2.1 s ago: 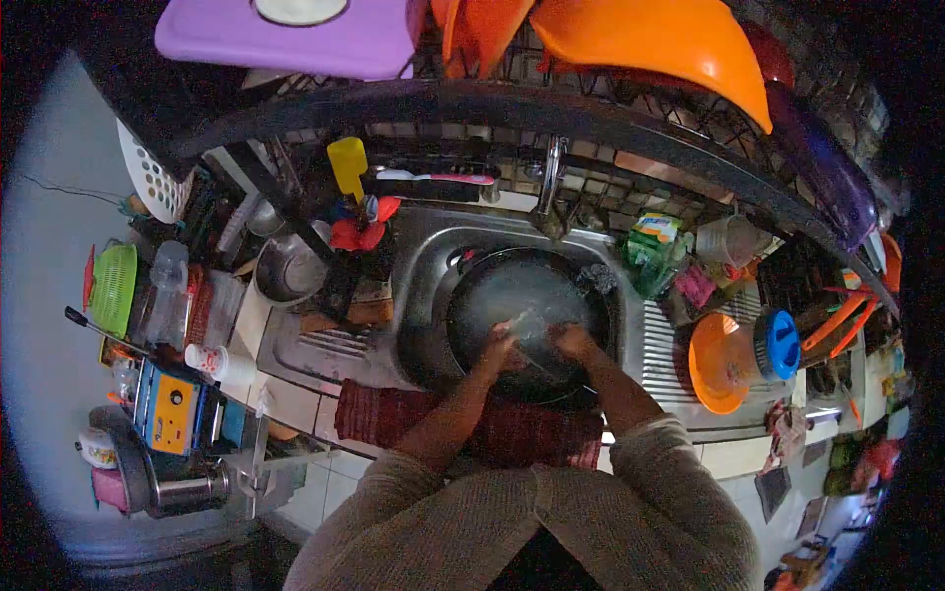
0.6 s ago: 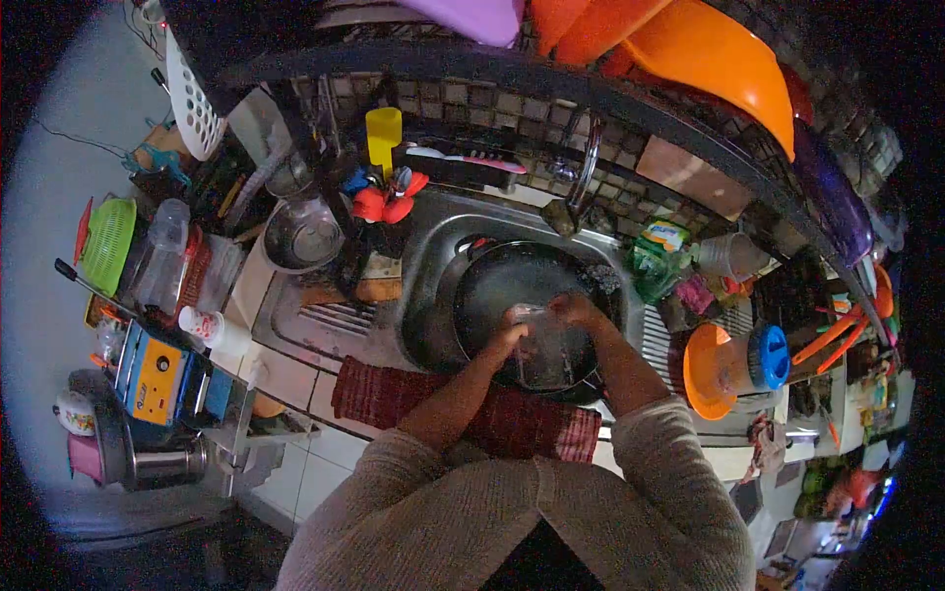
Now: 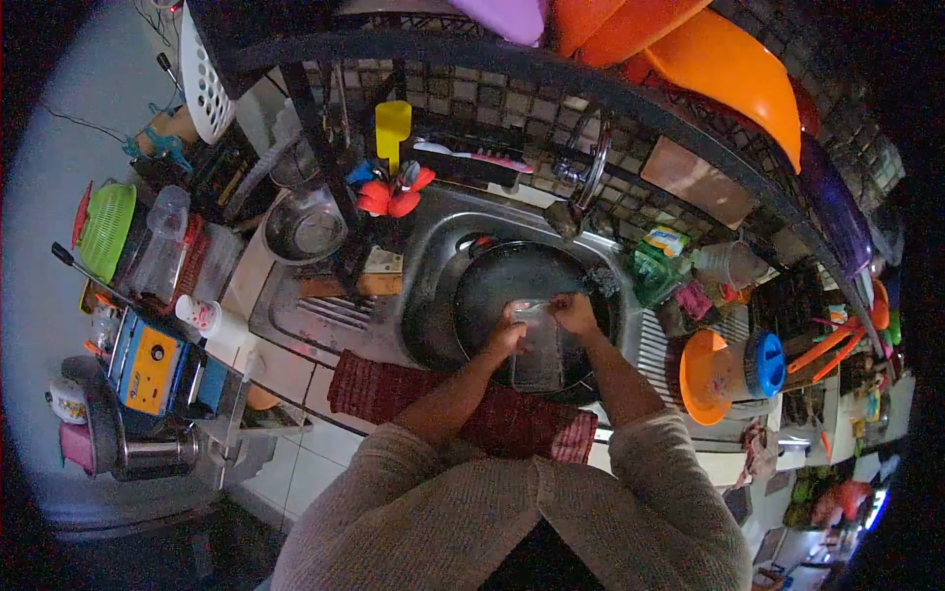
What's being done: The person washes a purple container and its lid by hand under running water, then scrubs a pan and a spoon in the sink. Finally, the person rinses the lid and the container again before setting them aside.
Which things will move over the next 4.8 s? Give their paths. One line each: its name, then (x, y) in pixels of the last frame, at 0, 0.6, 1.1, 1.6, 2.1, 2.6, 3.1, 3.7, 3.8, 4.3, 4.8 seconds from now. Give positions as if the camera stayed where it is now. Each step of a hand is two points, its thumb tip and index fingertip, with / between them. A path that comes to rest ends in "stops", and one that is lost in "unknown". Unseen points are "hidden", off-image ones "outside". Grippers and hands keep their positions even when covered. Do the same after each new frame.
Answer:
left hand: (526, 328)/(525, 303) (519, 325)/(513, 309) (521, 327)/(519, 323) (523, 324)/(526, 319) (523, 325)/(528, 319) (536, 327)/(529, 306) (527, 319)/(533, 316) (524, 319)/(537, 322) (527, 322)/(532, 312) (529, 313)/(539, 319) (535, 327)/(540, 323)
right hand: (547, 309)/(553, 307) (563, 315)/(568, 312) (556, 312)/(553, 309) (548, 321)/(546, 320) (543, 332)/(547, 327) (546, 317)/(552, 315) (545, 315)/(544, 314) (541, 309)/(548, 306) (542, 306)/(553, 305) (539, 318)/(546, 315) (540, 314)/(543, 314)

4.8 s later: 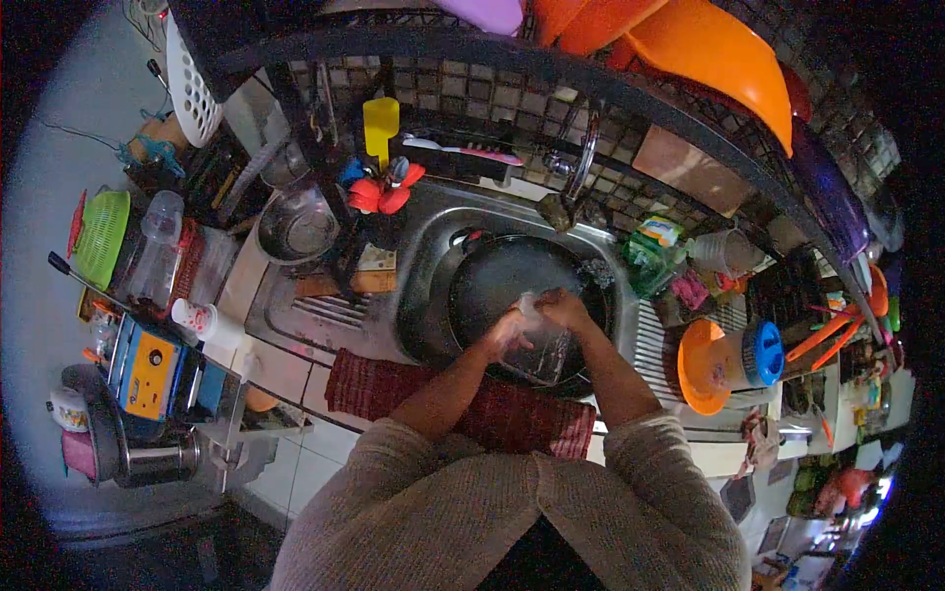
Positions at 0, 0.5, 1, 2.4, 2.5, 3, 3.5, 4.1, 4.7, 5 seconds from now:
clear rectangular plastic container: (536, 338) (537, 340) (532, 317) (524, 327) (522, 327) (529, 311) (534, 308) (531, 306) (541, 314) (547, 312)
left hand: (530, 321)/(536, 316) (529, 321)/(535, 311) (509, 298)/(527, 301) (533, 341)/(498, 311) (522, 341)/(493, 307) (529, 349)/(509, 307) (534, 350)/(513, 307) (524, 345)/(510, 313) (524, 345)/(520, 310) (526, 346)/(523, 310)
right hand: (535, 307)/(539, 307) (535, 307)/(544, 303) (551, 310)/(557, 296) (540, 325)/(543, 318) (538, 330)/(539, 320) (533, 317)/(529, 320) (535, 318)/(527, 327) (533, 314)/(525, 323) (546, 309)/(541, 309) (561, 295)/(550, 303)

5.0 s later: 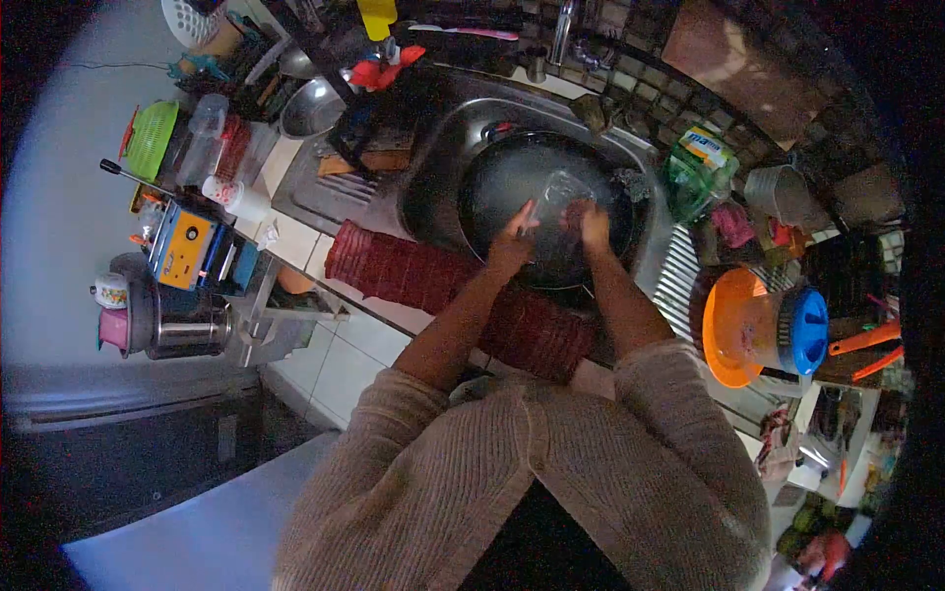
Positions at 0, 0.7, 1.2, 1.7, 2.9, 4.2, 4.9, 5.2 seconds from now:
clear rectangular plastic container: (561, 210) (553, 212) (560, 216) (550, 220) (538, 217) (539, 212) stops
left hand: (530, 240)/(530, 200) (532, 230)/(528, 209) (537, 237)/(541, 210) (526, 233)/(528, 217) (527, 231)/(501, 194) (513, 221)/(496, 189) (513, 217)/(505, 199) (513, 221)/(500, 200)
right hand: (582, 197)/(570, 204) (575, 199)/(586, 207) (568, 201)/(590, 210) (554, 217)/(586, 198) (570, 213)/(579, 209) (566, 212)/(560, 206) (567, 213)/(564, 214) (573, 203)/(574, 201)

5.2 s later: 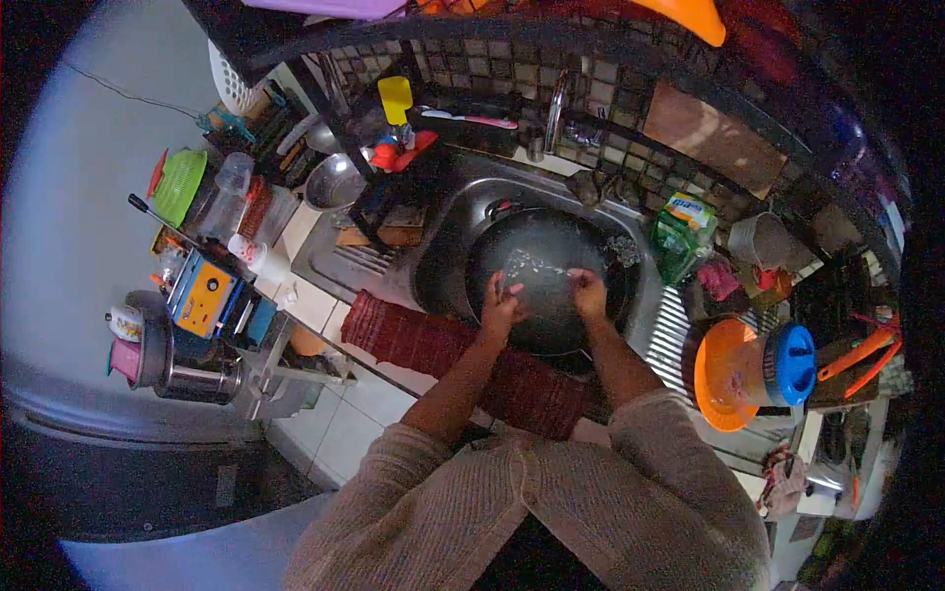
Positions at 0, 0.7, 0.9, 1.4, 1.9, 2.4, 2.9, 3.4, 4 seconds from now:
clear rectangular plastic container: (537, 281) (517, 265) (521, 266) (528, 268) stops
left hand: (514, 294)/(503, 275) (516, 299)/(493, 267) (520, 299)/(497, 263) (529, 304)/(505, 269) (530, 306)/(511, 267) (527, 307)/(509, 268) (525, 305)/(507, 269) stops
right hand: (569, 275)/(570, 273) (552, 296)/(554, 298) (551, 292)/(554, 301) (553, 295)/(551, 291) (557, 287)/(555, 290) (551, 296)/(548, 295) (546, 295)/(545, 299) (554, 287)/(553, 296) (573, 278)/(572, 279)

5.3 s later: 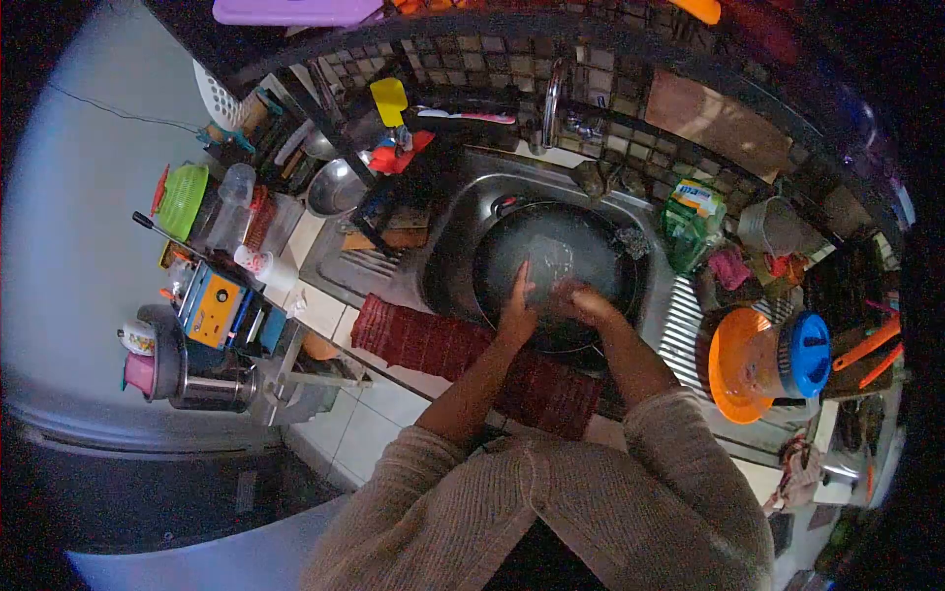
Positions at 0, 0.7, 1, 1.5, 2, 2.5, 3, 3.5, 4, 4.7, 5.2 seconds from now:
clear rectangular plastic container: (551, 272) (559, 278) (558, 276) (560, 278) (563, 279) (557, 276) (563, 280) (570, 296) (551, 279) (523, 258) (540, 266)
left hand: (532, 306)/(524, 264) (537, 307)/(540, 267) (539, 305)/(538, 266) (540, 302)/(543, 266) (539, 305)/(545, 268) (535, 308)/(543, 267) (548, 305)/(548, 271) (550, 314)/(549, 275) (521, 284)/(503, 265) (531, 286)/(499, 262) (531, 289)/(503, 263)
right hand: (567, 290)/(554, 283) (574, 269)/(558, 287) (569, 276)/(562, 279) (579, 269)/(563, 279) (581, 264)/(563, 284) (562, 286)/(556, 290) (569, 273)/(576, 284) (589, 283)/(590, 272) (579, 291)/(585, 291) (590, 278)/(588, 275) (582, 278)/(585, 274)

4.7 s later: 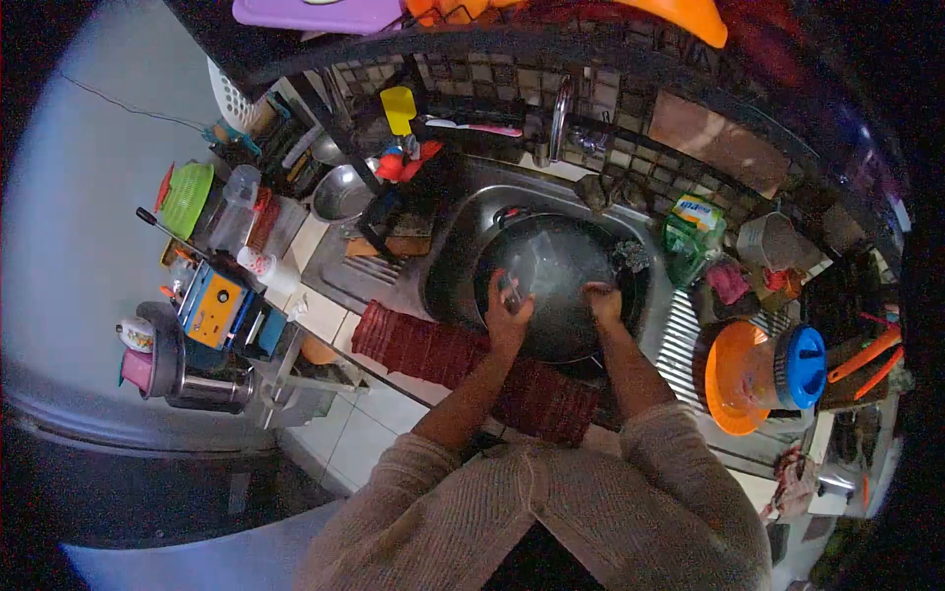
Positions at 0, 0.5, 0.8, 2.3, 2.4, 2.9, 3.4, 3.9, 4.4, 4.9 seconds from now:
clear rectangular plastic container: (526, 269) (542, 278) (549, 281) (554, 283) (554, 281) (554, 284) (554, 282) (554, 285) (558, 295) (565, 282)
left hand: (533, 297)/(501, 273) (532, 300)/(506, 274) (526, 303)/(511, 272) (529, 301)/(515, 270) (529, 305)/(516, 274) (531, 301)/(522, 277) (527, 302)/(522, 279) (535, 312)/(525, 280) (540, 317)/(535, 282) (553, 322)/(544, 284)
right hand: (590, 291)/(588, 287) (582, 290)/(585, 286) (574, 284)/(578, 283) (578, 278)/(575, 281) (574, 282)/(572, 282) (568, 288)/(574, 287) (571, 287)/(573, 292) (555, 300)/(577, 281) (566, 289)/(587, 275) (558, 290)/(591, 254)

